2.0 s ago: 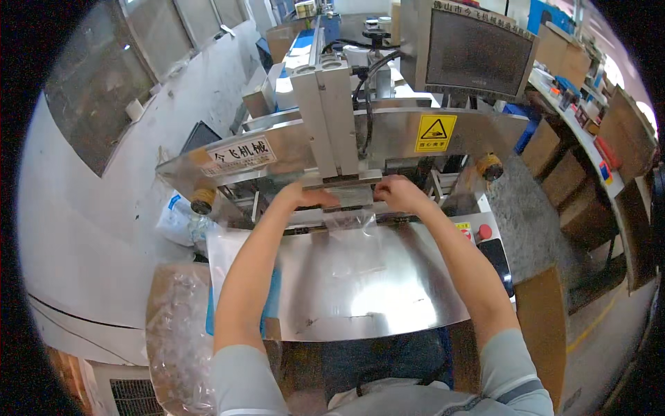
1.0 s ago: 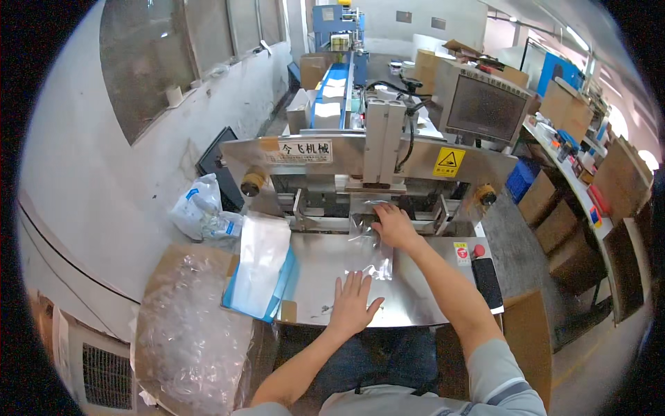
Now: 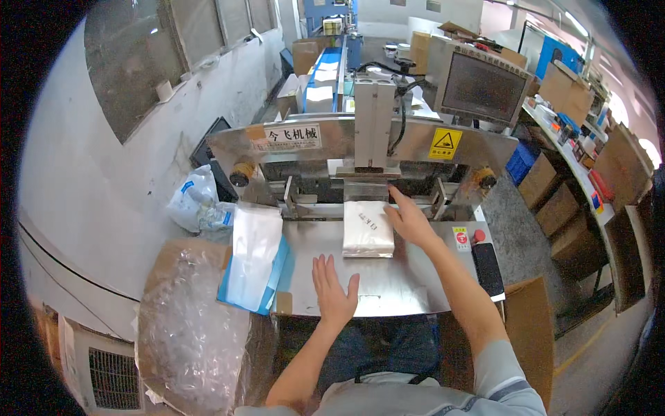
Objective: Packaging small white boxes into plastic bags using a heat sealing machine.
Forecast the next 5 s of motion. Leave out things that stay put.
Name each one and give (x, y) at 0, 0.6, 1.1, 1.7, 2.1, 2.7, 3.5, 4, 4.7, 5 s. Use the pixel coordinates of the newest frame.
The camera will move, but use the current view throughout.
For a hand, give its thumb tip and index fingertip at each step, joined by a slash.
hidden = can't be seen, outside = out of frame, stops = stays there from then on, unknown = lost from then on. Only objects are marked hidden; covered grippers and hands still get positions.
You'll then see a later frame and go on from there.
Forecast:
white tissue pack: (368, 229) (370, 228) (379, 272) (506, 305) (518, 363) (490, 387) hidden hidden hidden hidden
clear plastic bag: hidden hidden hidden hidden hidden hidden hidden (408, 296) (409, 313) (397, 324)
left hand: (360, 277)/(335, 258) (352, 234)/(336, 228) (371, 269)/(360, 254) (378, 230)/(369, 228) (359, 219)/(355, 216) (244, 240)/(234, 231) (232, 231)/(230, 232) (379, 296)/(379, 290) (408, 318)/(413, 301) (385, 318)/(383, 314)
right hand: (392, 210)/(396, 193) (397, 233)/(398, 224) (406, 264)/(414, 238) (515, 312)/(523, 296) (525, 372)/(526, 377) (492, 391)/(493, 395) (520, 333)/(519, 331) (439, 303)/(450, 267) (412, 320)/(415, 313) (419, 327)/(422, 323)

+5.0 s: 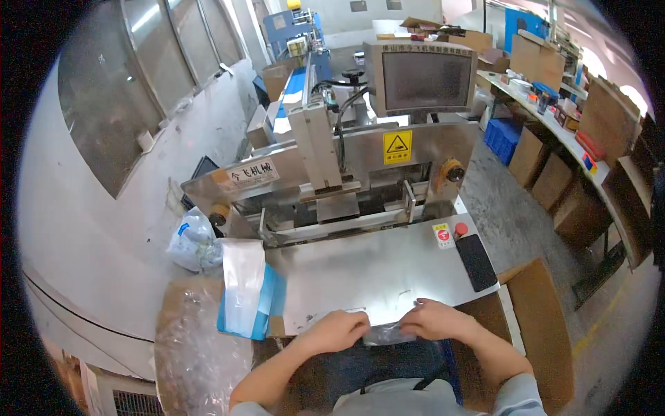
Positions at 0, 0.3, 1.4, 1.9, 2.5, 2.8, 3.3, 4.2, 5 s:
clear plastic bag: (384, 333) (373, 308) (347, 248) (347, 249) hidden hidden hidden hidden hidden
white tissue pack: hidden hidden hidden hidden (344, 245) (344, 245) (347, 244) (407, 296) (516, 394)
left hand: (371, 328)/(369, 325) (351, 299)/(348, 297) (367, 295)/(346, 277) (366, 294)/(342, 278) (352, 289)/(316, 276) unknown
right hand: (407, 332)/(411, 328) (399, 299)/(402, 297) (351, 230)/(347, 212) (348, 223)/(344, 207) (348, 214)/(347, 205) (362, 225)/(361, 208) (374, 246)/(376, 240) (419, 297)/(421, 272) (518, 395)/(523, 400)

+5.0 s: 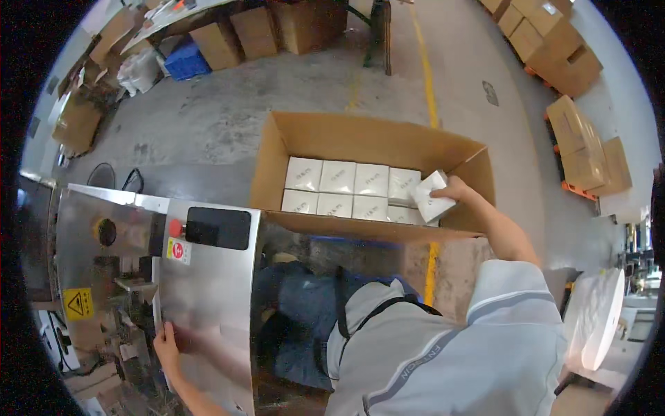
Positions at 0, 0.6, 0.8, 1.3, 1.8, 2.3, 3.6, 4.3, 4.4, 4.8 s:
clear plastic bag: hidden hidden hidden hidden outside outside (237, 375) (172, 336) (184, 358) (185, 349)
left hand: (168, 324)/(170, 326) (164, 337)/(165, 339) (169, 356)/(168, 354) outside outside outside (234, 388)/(236, 386) (154, 343)/(151, 341) (155, 346)/(150, 345) (228, 361)/(212, 368)
right hand: (437, 195)/(447, 188) (399, 223)/(399, 214) (408, 214)/(414, 212) (409, 171)/(402, 167) (300, 162)/(296, 158) (222, 329)/(188, 314) (235, 357)/(234, 347) (153, 320)/(149, 313) (164, 334)/(150, 325) (167, 338)/(146, 329)

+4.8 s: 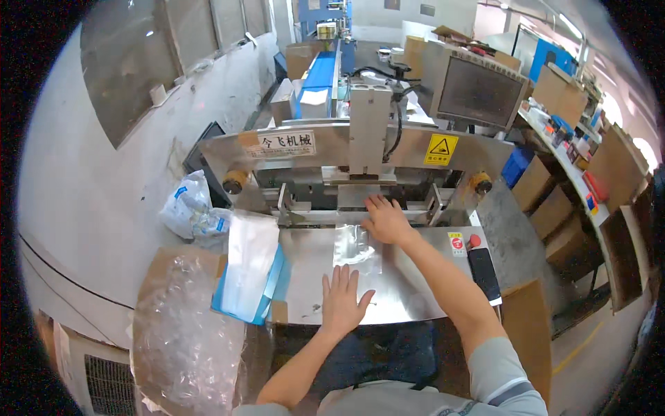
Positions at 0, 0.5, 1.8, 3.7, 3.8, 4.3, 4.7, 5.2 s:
white tissue pack: hidden hidden (364, 236) outside outside outside hidden hidden
left hand: (374, 293)/(358, 274) (373, 293)/(358, 275) (347, 259)/(326, 247) (360, 269)/(352, 260) (351, 273)/(341, 263) (196, 288)/(192, 281) (233, 247)/(226, 246) (233, 237)/(227, 238)
right hand: (368, 223)/(371, 200) (369, 213)/(373, 197) (396, 253)/(396, 241) outside outside (474, 409)/(478, 411) (503, 353)/(507, 346) (512, 316)/(514, 305)

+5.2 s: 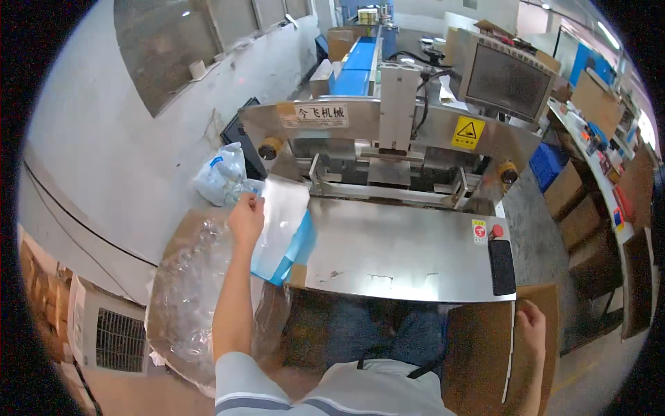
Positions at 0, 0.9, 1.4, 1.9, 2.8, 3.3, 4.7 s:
clear plastic bag: (276, 216) (407, 281) (401, 318) (406, 311) (390, 204) (387, 206) hidden
left hand: (262, 200)/(256, 201) (381, 276)/(385, 267) (397, 308)/(395, 303) (392, 312)/(391, 306) (381, 180)/(378, 181) (389, 232)/(382, 218) (375, 261)/(353, 240)
right hand: (524, 314)/(527, 304) (437, 293)/(453, 261) (423, 309)/(429, 304) (425, 322)/(428, 315) (417, 185)/(419, 188) (398, 200)/(403, 180) (394, 184)/(402, 167)

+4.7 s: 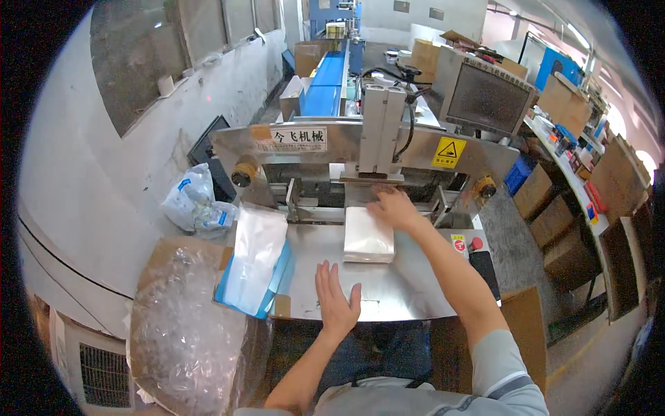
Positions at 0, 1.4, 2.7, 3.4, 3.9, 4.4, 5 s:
white tissue pack: (369, 234) (399, 272) (512, 400) (523, 396) (523, 396) (523, 396) (526, 392)
left hand: (360, 287)/(336, 268) (406, 302)/(408, 278) (347, 268)/(342, 255) (229, 259)/(215, 254) (195, 267)/(179, 256) (235, 244)/(220, 231) (333, 276)/(319, 250)
right hand: (373, 206)/(380, 188) (413, 273)/(415, 258) outside outside outside outside (477, 414)/(490, 409)

